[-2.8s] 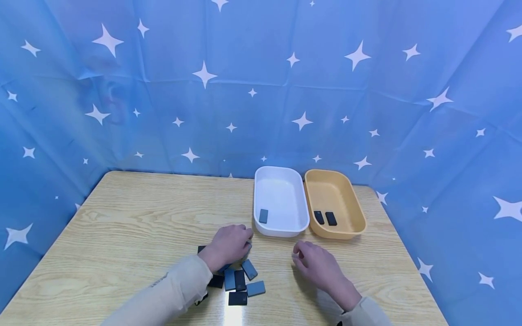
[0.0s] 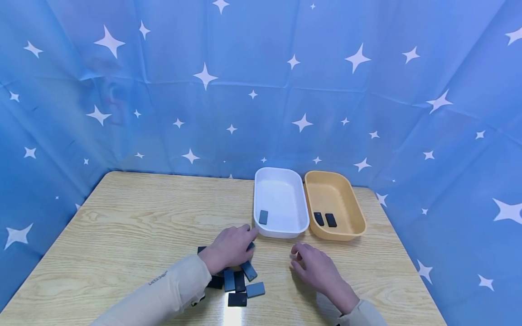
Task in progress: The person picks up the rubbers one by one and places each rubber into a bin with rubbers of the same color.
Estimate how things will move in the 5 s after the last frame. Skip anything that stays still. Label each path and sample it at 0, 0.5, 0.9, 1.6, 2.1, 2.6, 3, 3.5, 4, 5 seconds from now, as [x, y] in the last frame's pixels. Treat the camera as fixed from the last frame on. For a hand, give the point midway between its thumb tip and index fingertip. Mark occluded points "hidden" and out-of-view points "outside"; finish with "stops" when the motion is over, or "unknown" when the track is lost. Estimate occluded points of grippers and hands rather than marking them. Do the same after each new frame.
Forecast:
blue-gray rubber: [251, 245] [249, 242] [248, 236] [258, 216] [270, 211] [280, 207] [282, 211] [284, 214] [283, 216] [279, 218]
left hand: [260, 243] [258, 241] [258, 235] [267, 216] [277, 212] [289, 208] [289, 213] [290, 217] [289, 215] [286, 202]

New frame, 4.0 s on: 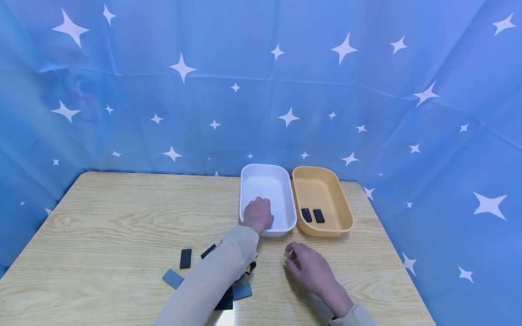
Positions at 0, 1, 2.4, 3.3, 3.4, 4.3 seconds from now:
left hand: [276, 213] [273, 200] [232, 215] [203, 230] [201, 230] [193, 233]
right hand: [293, 258] [292, 261] [279, 261] [270, 260] [268, 260] [231, 255]

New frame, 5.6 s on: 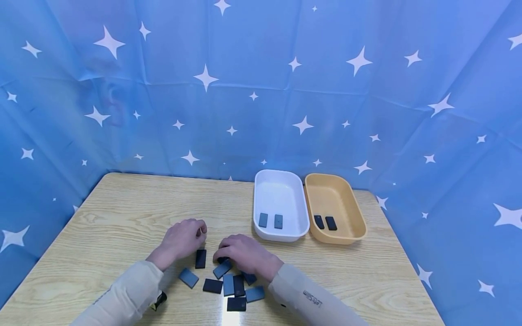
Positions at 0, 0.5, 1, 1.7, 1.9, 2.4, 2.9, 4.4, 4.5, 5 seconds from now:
black rubber: [223, 257] [223, 258] [224, 257] [233, 251] [235, 251] [243, 250] [254, 251] [319, 216] [327, 215] [345, 215]
right hand: [229, 259] [229, 259] [229, 257] [238, 252] [239, 253] [246, 251] [257, 251] [324, 215] [331, 214] [349, 216]

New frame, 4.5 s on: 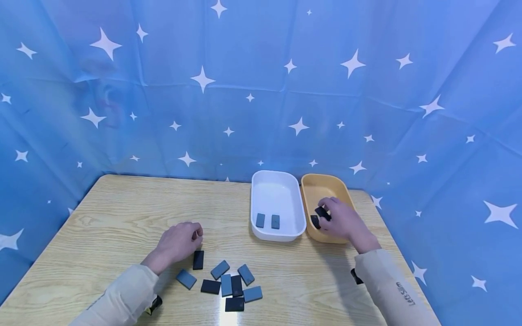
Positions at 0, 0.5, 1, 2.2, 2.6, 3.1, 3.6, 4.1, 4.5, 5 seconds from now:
black rubber: [323, 214] [340, 214] [337, 218] hidden hidden [339, 223] stops
left hand: [207, 238] [206, 238] [206, 238] [206, 239] [207, 240] [212, 242] [222, 251] [231, 264] stops
right hand: [327, 213] [344, 215] [343, 221] [340, 214] [333, 220] [323, 229] [317, 239] [310, 251] [303, 257] [299, 259]

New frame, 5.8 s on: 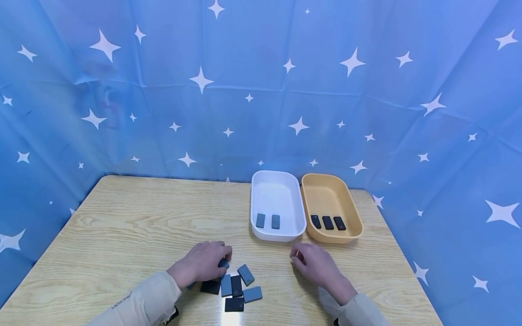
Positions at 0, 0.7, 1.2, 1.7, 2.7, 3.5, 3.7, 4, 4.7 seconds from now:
blue-gray rubber: [223, 264] [225, 257] [230, 252] [237, 248] [255, 233] [273, 219] [278, 216] [282, 213] [291, 217]
left hand: [232, 266] [235, 260] [239, 255] [246, 250] [266, 234] [284, 221] [289, 218] [292, 214] [298, 218]

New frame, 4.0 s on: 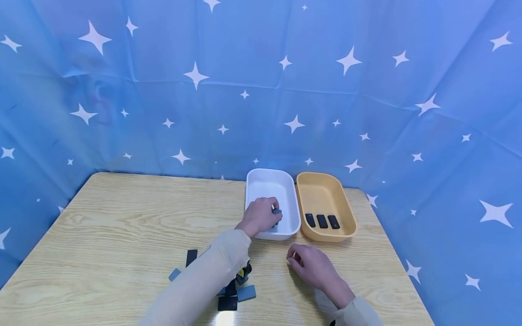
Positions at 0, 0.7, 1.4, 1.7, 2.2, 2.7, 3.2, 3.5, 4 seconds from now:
blue-gray rubber: [277, 212] [286, 216] [289, 221] stops
left hand: [286, 213] [293, 217] [295, 220] [293, 221] [287, 213] [273, 211] [252, 217] [239, 222] [228, 235]
right hand: [296, 261] [298, 261] [298, 261] [297, 262] [295, 261] [290, 261] [286, 261] [283, 262] [279, 261]

